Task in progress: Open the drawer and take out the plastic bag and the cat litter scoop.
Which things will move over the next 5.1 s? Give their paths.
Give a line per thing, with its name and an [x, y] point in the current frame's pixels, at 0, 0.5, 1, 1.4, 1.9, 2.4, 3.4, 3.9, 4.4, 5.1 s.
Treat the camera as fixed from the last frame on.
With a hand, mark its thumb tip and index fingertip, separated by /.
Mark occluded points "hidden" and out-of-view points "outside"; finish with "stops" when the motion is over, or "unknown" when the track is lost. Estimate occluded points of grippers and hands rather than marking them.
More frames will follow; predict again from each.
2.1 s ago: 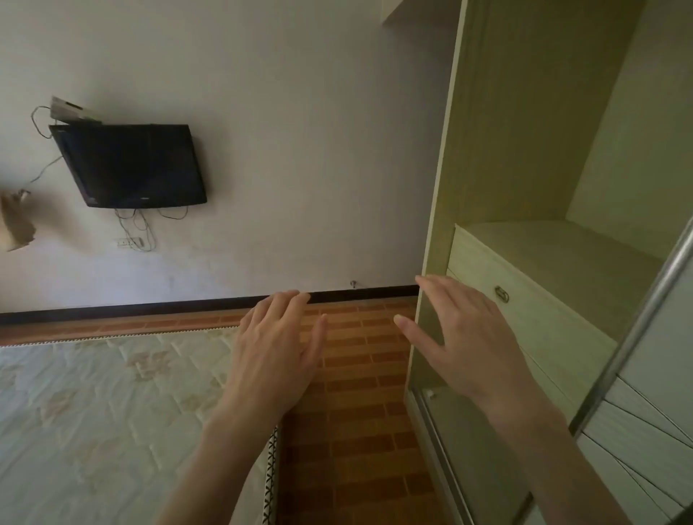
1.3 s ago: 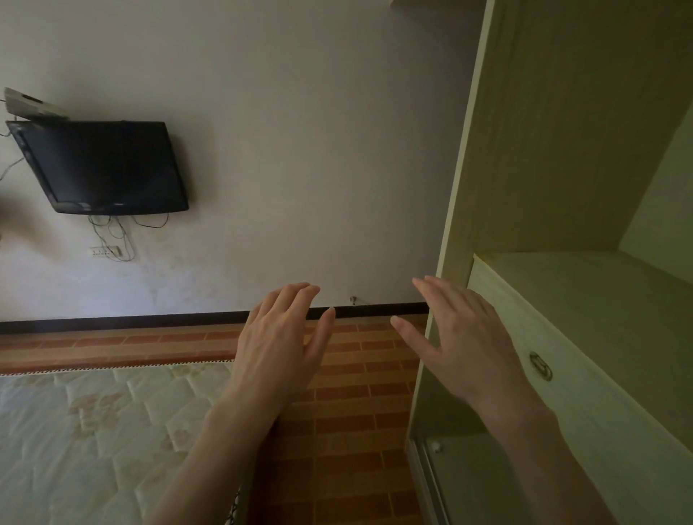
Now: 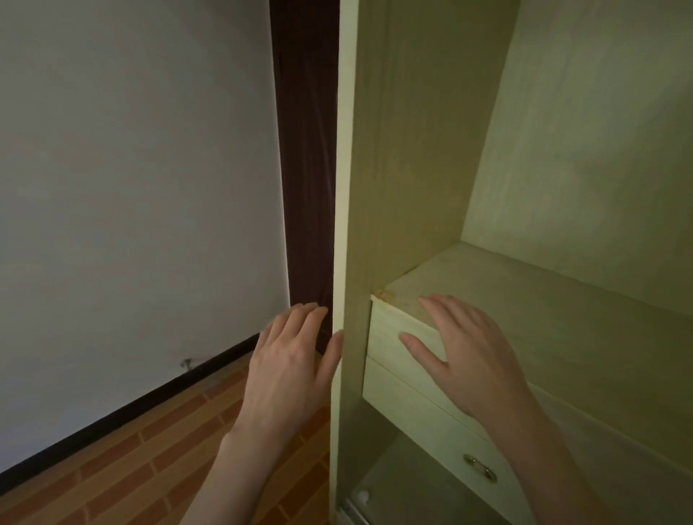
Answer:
light wood drawer with metal handle: [547, 433] [547, 433] [547, 433] [547, 433] [547, 433] [510, 417] [503, 432] [484, 437] [488, 444] [477, 480]
left hand: [339, 332]/[327, 312] [414, 308]/[402, 294] [454, 339]/[447, 321] [460, 374]/[458, 356] [465, 398]/[466, 379] [472, 409]/[476, 385] [456, 399]/[465, 377] [448, 412]/[456, 392] [441, 423]/[452, 399] [420, 464]/[431, 431]
right hand: [406, 331]/[420, 301] [466, 325]/[478, 302] [499, 368]/[516, 355] [491, 422]/[519, 416] [510, 430]/[531, 438] [513, 425]/[509, 426] [504, 459]/[499, 452] [501, 482]/[496, 505] [493, 457]/[526, 440] [469, 515]/[505, 489]

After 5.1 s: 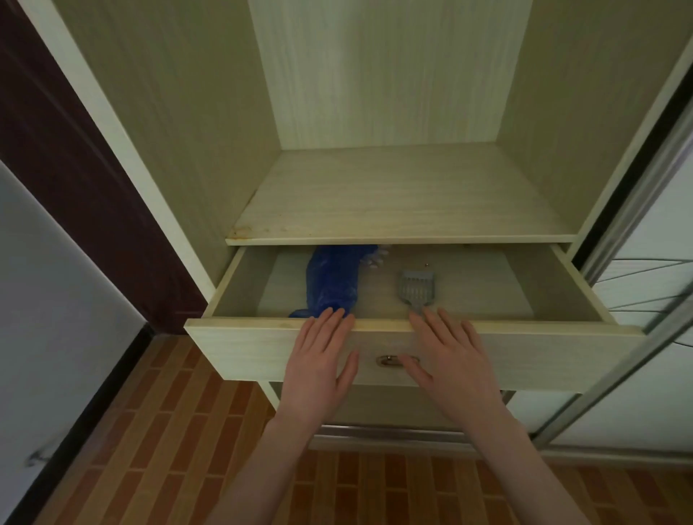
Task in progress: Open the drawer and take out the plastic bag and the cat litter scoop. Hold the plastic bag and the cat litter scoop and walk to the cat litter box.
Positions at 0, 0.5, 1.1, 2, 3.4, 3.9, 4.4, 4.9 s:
light wood drawer with metal handle: [395, 328] [388, 342] [380, 349] [399, 358] stops
blue plastic bag: [335, 278] [335, 278] [335, 278] [335, 278] [343, 296] [347, 295] [337, 294] [302, 293]
pale blue slotted litter scoop: [417, 290] [417, 290] [417, 290] [417, 290] [414, 303] [410, 294] [416, 287] [383, 234]
left hand: [353, 348]/[348, 318] [351, 367]/[346, 331] [336, 359]/[339, 350] [313, 335]/[308, 327] [340, 303]/[328, 308] [340, 265]/[337, 269] [316, 214]/[308, 216] [228, 202]/[237, 207]
right hand: [404, 353]/[416, 319] [402, 373]/[418, 337] [400, 385]/[417, 354] [402, 317]/[423, 314] [403, 331]/[410, 339] [410, 294]/[413, 310] [419, 286]/[424, 305] [407, 255]/[419, 278]

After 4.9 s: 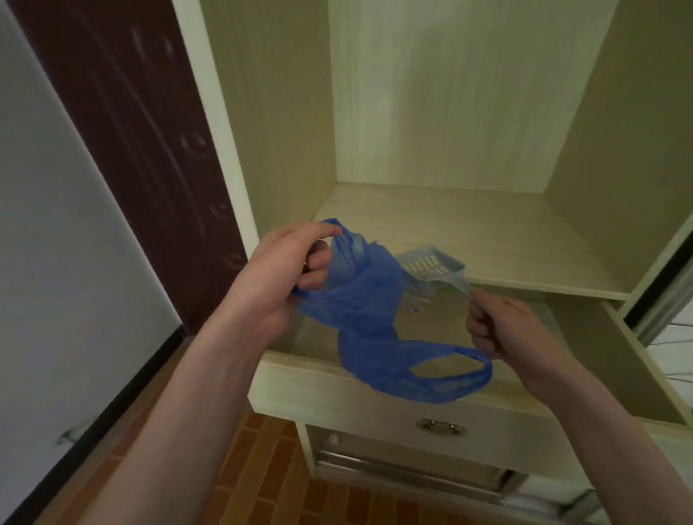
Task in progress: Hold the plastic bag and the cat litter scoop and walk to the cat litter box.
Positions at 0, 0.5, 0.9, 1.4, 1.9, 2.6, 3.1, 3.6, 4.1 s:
blue plastic bag: [368, 314] [282, 364] [185, 403] [91, 516] outside outside outside outside outside
pale blue slotted litter scoop: [437, 270] [316, 274] [255, 324] [147, 395] [116, 413] [28, 417] [5, 397] outside outside
left hand: [333, 229]/[339, 234] [125, 301]/[119, 299] outside outside outside outside outside outside outside
right hand: [470, 292]/[483, 314] [357, 300]/[355, 331] [290, 357]/[288, 397] [168, 416]/[154, 452] [140, 430]/[125, 455] [50, 428]/[37, 453] [34, 401]/[28, 424] outside outside

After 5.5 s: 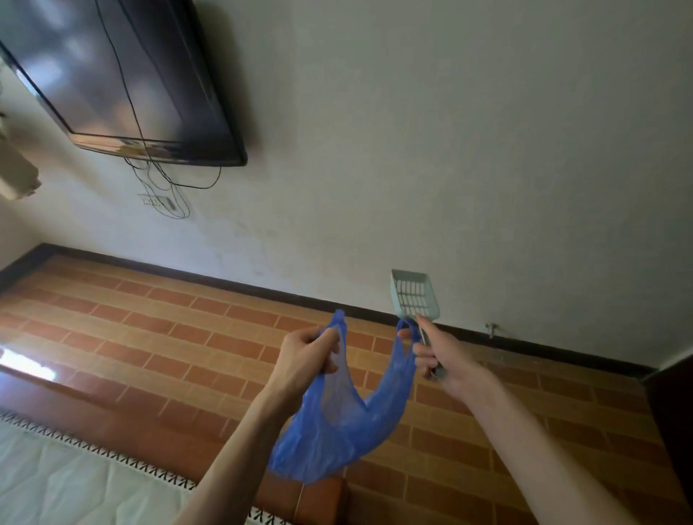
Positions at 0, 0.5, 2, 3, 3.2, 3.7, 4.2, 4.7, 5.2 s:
blue plastic bag: [341, 417] [393, 349] [180, 254] [11, 233] outside outside outside outside outside
pale blue slotted litter scoop: [415, 301] [383, 255] [195, 196] [34, 182] outside outside outside outside outside
left hand: [335, 340]/[331, 357] [380, 276]/[390, 284] [148, 232]/[160, 235] outside outside outside outside outside outside
right hand: [416, 313]/[397, 335] [390, 267]/[378, 290] [207, 200]/[218, 218] [48, 185]/[58, 199] [14, 183]/[23, 196] outside outside outside outside

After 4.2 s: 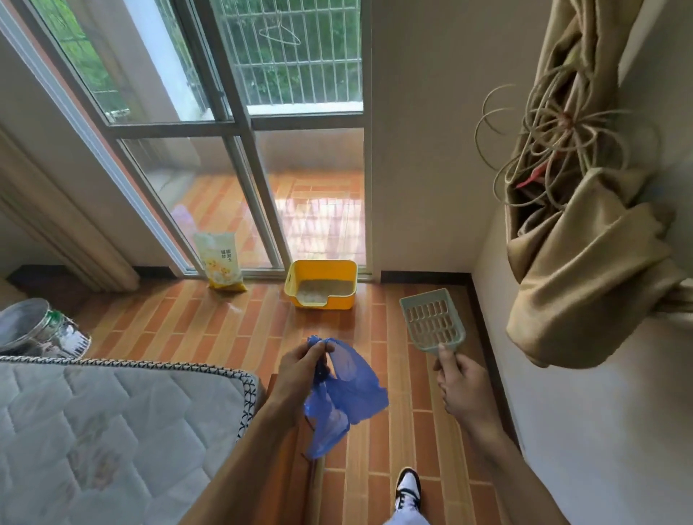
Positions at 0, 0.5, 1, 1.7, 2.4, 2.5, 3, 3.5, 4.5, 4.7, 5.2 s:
blue plastic bag: [342, 395] [349, 299] [332, 255] [319, 229] [311, 251] [312, 256] [312, 281] [313, 278] [303, 305] [301, 305] [315, 305]
pale blue slotted litter scoop: [433, 323] [411, 235] [368, 199] [304, 198] [304, 229] [310, 232] [333, 244] [330, 247] [294, 304] [295, 298] [304, 288]
left hand: [322, 345]/[333, 356] [323, 268]/[334, 273] [316, 239]/[321, 247] [310, 214]/[316, 216] [299, 254]/[306, 252] [296, 265]/[301, 262] [270, 300]/[276, 298] [281, 297]/[286, 295] [294, 298]/[292, 301] [292, 317]/[277, 318] [287, 310]/[269, 320]
right hand: [441, 348]/[432, 371] [418, 248]/[412, 267] [376, 206]/[374, 223] [312, 199]/[313, 214] [311, 232]/[316, 241] [316, 235]/[322, 245] [337, 248]/[338, 257] [335, 252]/[336, 258] [305, 303]/[307, 302] [306, 297]/[312, 295] [314, 295]/[315, 295]

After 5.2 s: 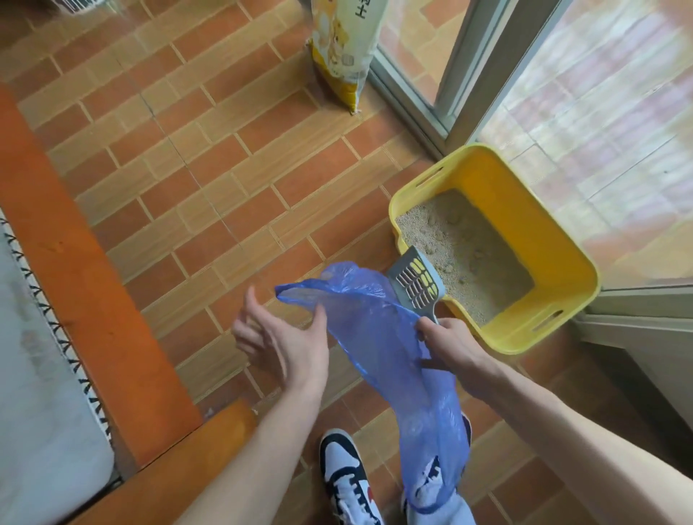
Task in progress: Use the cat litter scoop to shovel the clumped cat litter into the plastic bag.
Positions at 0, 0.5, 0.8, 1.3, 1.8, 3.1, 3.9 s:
blue plastic bag: [392, 357] [384, 358] [402, 355] [405, 359] [419, 337] [412, 343] [428, 312]
pale blue slotted litter scoop: [417, 283] [437, 278] [477, 267] [473, 273] [473, 257] [465, 279] [458, 239]
left hand: [320, 307]/[257, 292] [337, 350]/[336, 355] [296, 366]/[303, 371] [337, 355]/[313, 339] [355, 345]/[389, 302] [353, 271]/[367, 270] [416, 248]/[403, 240]
right hand: [419, 327]/[419, 337] [428, 321]/[437, 324] [467, 309]/[465, 318] [467, 311]/[462, 322] [464, 294]/[461, 304] [449, 310]/[465, 327] [472, 244]/[484, 254]

